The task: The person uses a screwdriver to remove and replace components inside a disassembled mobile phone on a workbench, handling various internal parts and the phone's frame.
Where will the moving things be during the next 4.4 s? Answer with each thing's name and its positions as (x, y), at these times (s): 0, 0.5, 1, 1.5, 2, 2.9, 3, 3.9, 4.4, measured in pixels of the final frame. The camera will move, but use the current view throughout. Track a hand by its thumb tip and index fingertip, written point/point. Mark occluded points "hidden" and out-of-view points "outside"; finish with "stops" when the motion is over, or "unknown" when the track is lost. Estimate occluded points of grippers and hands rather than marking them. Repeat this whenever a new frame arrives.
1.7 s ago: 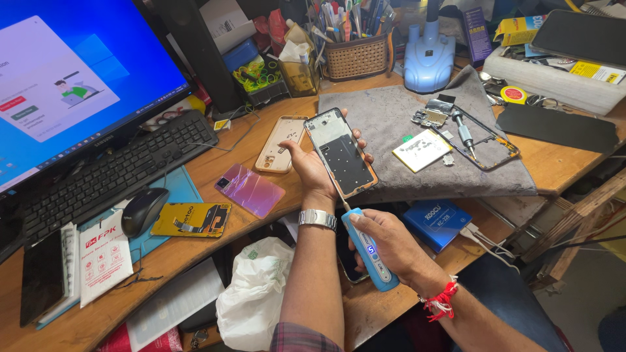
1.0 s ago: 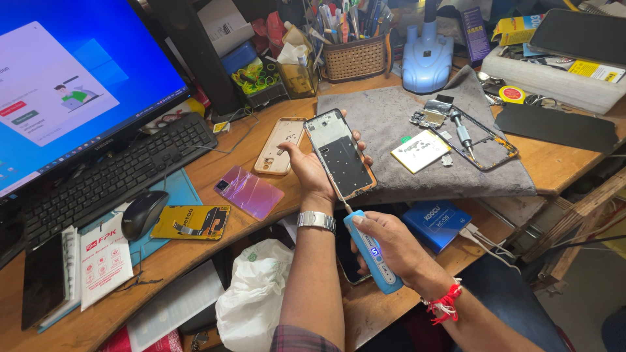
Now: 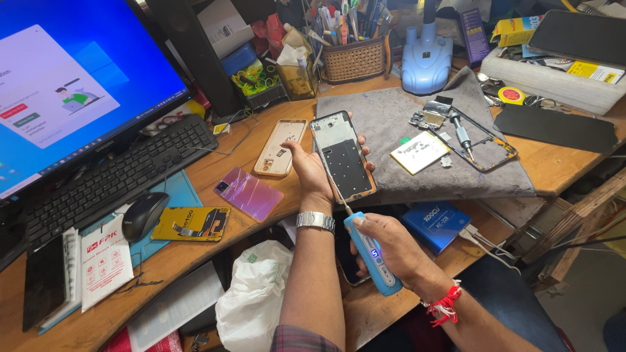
right hand: (359, 218)/(351, 235) (359, 217)/(351, 234) (358, 217)/(350, 234) (356, 215)/(348, 231) (355, 213)/(346, 228) (354, 213)/(345, 228) (354, 213)/(346, 229) (352, 209)/(345, 224) (352, 207)/(345, 223)

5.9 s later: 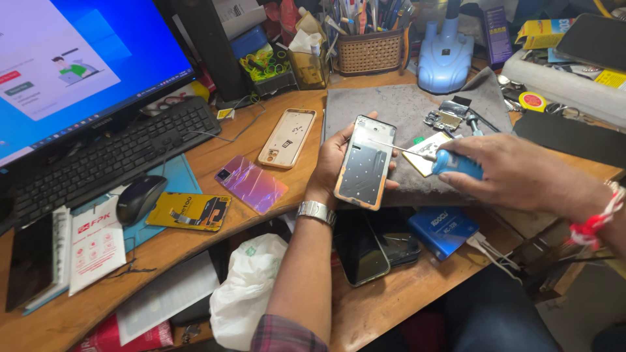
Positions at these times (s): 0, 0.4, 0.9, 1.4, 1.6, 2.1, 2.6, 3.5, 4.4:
black and silver phone frame: (366, 162) (360, 166) (361, 154) (358, 139) (359, 134) stops
blue electric screwdriver tool: (456, 166) (454, 132) (424, 120) (428, 189) (440, 214) (449, 230) (448, 224) (457, 231) (453, 227)
left hand: (347, 122)/(377, 111) (349, 117)/(392, 130) (340, 113)/(385, 119) (354, 125)/(362, 116) (336, 116)/(365, 122) (341, 116)/(372, 125) stops
right hand: (439, 182)/(442, 148) (438, 141)/(442, 127) (399, 118)/(399, 109) (421, 166)/(412, 167) (445, 178)/(413, 188) (435, 190)/(409, 212) (433, 184)/(411, 208) (440, 191)/(421, 216) (435, 187)/(416, 212)

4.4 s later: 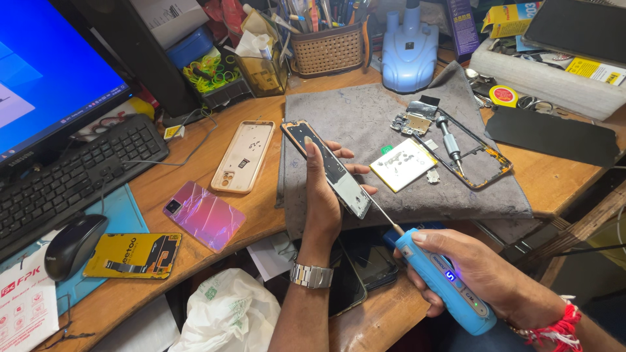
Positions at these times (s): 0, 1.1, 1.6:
right hand: (417, 228)/(396, 256) (418, 238)/(399, 263) (421, 240)/(400, 263)

